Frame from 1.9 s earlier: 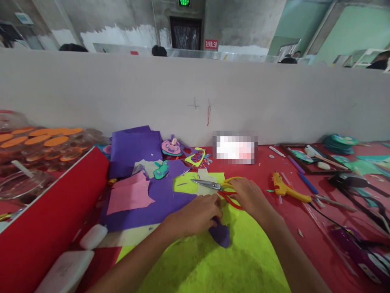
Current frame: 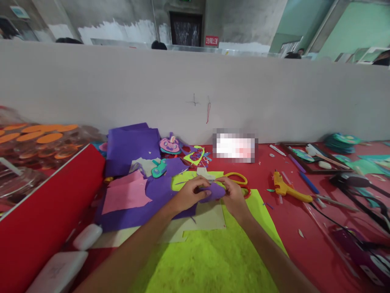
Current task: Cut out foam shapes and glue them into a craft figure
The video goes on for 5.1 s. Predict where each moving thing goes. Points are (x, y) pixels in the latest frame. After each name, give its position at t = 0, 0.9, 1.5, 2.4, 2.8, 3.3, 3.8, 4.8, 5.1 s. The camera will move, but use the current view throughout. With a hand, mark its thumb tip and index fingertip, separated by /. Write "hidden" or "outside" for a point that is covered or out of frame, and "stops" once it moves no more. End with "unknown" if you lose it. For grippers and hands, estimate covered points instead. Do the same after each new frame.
small purple foam cutout: (214, 191) (212, 182) (205, 180) (209, 175) (214, 183) (212, 181) (213, 183) (221, 173) (208, 189)
small neon yellow foam cutout: (219, 184) (216, 190) (214, 186) (221, 181) (217, 189) (212, 188) (213, 191) (220, 182) (207, 198)
left hand: (211, 192)/(209, 192) (209, 185)/(205, 186) (205, 184)/(205, 181) (201, 176)/(200, 174) (206, 182)/(205, 183) (205, 181)/(203, 182) (206, 180)/(203, 185) (201, 176)/(202, 181) (201, 176)/(205, 171)
right hand: (221, 195)/(214, 183) (221, 178)/(219, 184) (220, 181)/(223, 176) (224, 179)/(226, 178) (218, 187)/(220, 180) (225, 176)/(222, 179) (220, 180)/(221, 184) (232, 174)/(229, 177) (218, 182)/(217, 185)

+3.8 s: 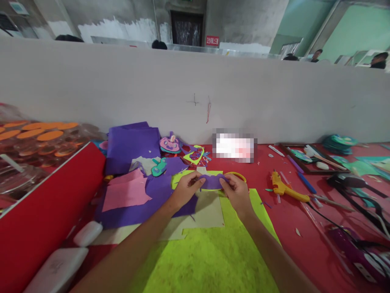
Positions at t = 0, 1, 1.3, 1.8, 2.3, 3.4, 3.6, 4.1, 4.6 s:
red and yellow scissors: (232, 177) (232, 177) (232, 177) (220, 183) (220, 182) (217, 178) (216, 180) (215, 187) (213, 187)
small purple foam cutout: (212, 181) (221, 173) (207, 188) (209, 199) (211, 199) (213, 199) (210, 199) (202, 191) (202, 190)
small neon yellow foam cutout: (212, 189) (219, 180) (207, 196) (205, 209) (206, 210) (203, 206) stops
left hand: (206, 179)/(202, 183) (201, 175)/(202, 180) (200, 175)/(204, 170) (209, 190)/(209, 192) (213, 195)/(213, 191) (211, 196)/(216, 194) (209, 195)/(214, 193) (206, 182)/(205, 182) (205, 182)/(205, 183)
right hand: (220, 179)/(220, 183) (231, 173)/(228, 176) (217, 181)/(216, 184) (228, 182)/(224, 181) (229, 186)/(224, 179) (226, 184)/(224, 175) (216, 187)/(219, 179) (214, 194)/(213, 199) (214, 194)/(210, 196)

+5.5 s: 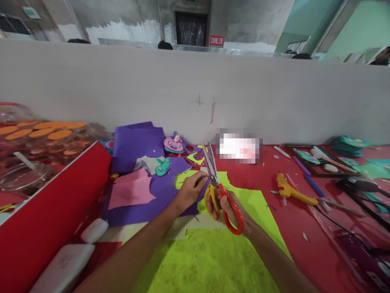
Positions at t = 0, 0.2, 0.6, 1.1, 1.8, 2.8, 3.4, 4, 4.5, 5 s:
red and yellow scissors: (218, 190) (219, 189) (226, 183) stops
small purple foam cutout: (204, 186) (205, 186) (204, 183) (203, 175) (207, 182) (213, 185) (209, 185) (203, 184) stops
small neon yellow foam cutout: (202, 206) (202, 206) (202, 206) (202, 206) (202, 206) (202, 206) (210, 191) (208, 194) (210, 197) (203, 197)
left hand: (207, 178)/(209, 181) (206, 176)/(207, 179) (204, 175)/(204, 176) (206, 176)/(202, 167) (205, 178)/(208, 172) (212, 198)/(212, 197) (208, 194)/(208, 192) (205, 195)/(202, 199) (205, 198)/(205, 200) (204, 199)/(202, 201)
right hand: (224, 195)/(211, 202) (224, 193)/(209, 203) (224, 190)/(219, 193) stops

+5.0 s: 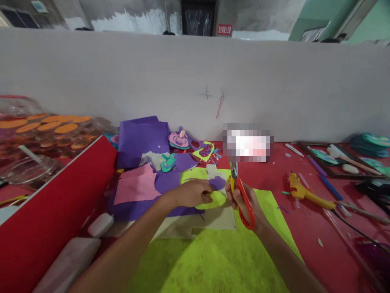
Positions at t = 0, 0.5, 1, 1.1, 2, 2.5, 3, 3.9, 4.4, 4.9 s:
red and yellow scissors: (236, 182) (231, 186) (229, 191) (229, 192) (231, 192) (231, 192) (231, 192) (229, 191) (227, 196) (228, 193)
small neon yellow foam cutout: (213, 199) (209, 151) (202, 141) (204, 142) (211, 150) (214, 153) (214, 153) (208, 153) stops
left hand: (211, 198)/(209, 200) (215, 152)/(210, 150) (214, 144)/(210, 149) (214, 145)/(210, 155) (221, 152)/(221, 160) (223, 154)/(222, 163) (223, 155)/(223, 160) (220, 152)/(221, 166) (223, 155)/(223, 171) (223, 155)/(217, 174)
right hand: (234, 189)/(229, 192) (234, 193)/(222, 199) (233, 200)/(221, 204) (233, 201)/(220, 204) (230, 201)/(224, 203) (231, 202)/(223, 203) (230, 202)/(223, 204) (229, 206)/(224, 210) (228, 207)/(214, 199) (228, 204)/(218, 202)

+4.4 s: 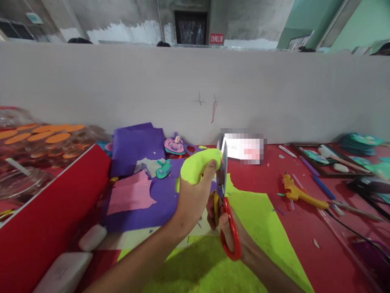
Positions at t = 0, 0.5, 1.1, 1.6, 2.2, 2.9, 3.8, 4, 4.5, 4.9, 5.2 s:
red and yellow scissors: (221, 200) (222, 197) (225, 196) (226, 196) (225, 193) (222, 195) (220, 195) (219, 195) (222, 195) stops
small neon yellow foam cutout: (200, 164) (198, 162) (202, 163) (203, 164) (198, 155) (193, 146) (191, 140) (195, 139) (207, 147) stops
left hand: (215, 160)/(215, 176) (215, 160)/(210, 179) (216, 161)/(217, 171) (219, 161)/(217, 175) (212, 158)/(212, 167) (205, 153)/(205, 165) (199, 149)/(197, 162) (201, 151)/(198, 165) (210, 159)/(199, 172) stops
right hand: (222, 212)/(209, 204) (222, 209)/(213, 207) (223, 206)/(215, 202) (225, 207)/(218, 207) (222, 206)/(221, 210) (220, 212)/(221, 213) (216, 212)/(221, 214) (218, 212)/(216, 211) (221, 210)/(214, 207) (224, 212)/(218, 213) (223, 212)/(220, 215)

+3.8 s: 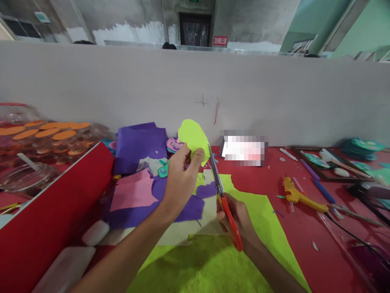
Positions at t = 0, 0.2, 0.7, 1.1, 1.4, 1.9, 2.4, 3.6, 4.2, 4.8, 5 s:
small neon yellow foam cutout: (194, 140) (198, 140) (210, 147) (211, 149) (210, 148) (208, 149) (200, 151) (213, 160) (213, 161) (208, 163) (207, 163)
left hand: (202, 149)/(199, 162) (204, 151)/(200, 165) (213, 159)/(202, 172) (214, 161)/(203, 174) (213, 160)/(202, 173) (213, 160)/(203, 172) (207, 153)/(198, 168) (217, 164)/(210, 177) (219, 164)/(209, 179) (213, 161)/(207, 173) (211, 161)/(204, 173)
right hand: (217, 211)/(221, 214) (219, 211)/(216, 211) (222, 209)/(215, 207) (225, 212)/(219, 212) (224, 211)/(221, 214) (220, 209)/(222, 214) (215, 212)/(215, 214) (222, 209)/(212, 206) (224, 208)/(218, 211) (220, 211)/(219, 214) (219, 211)/(219, 215)

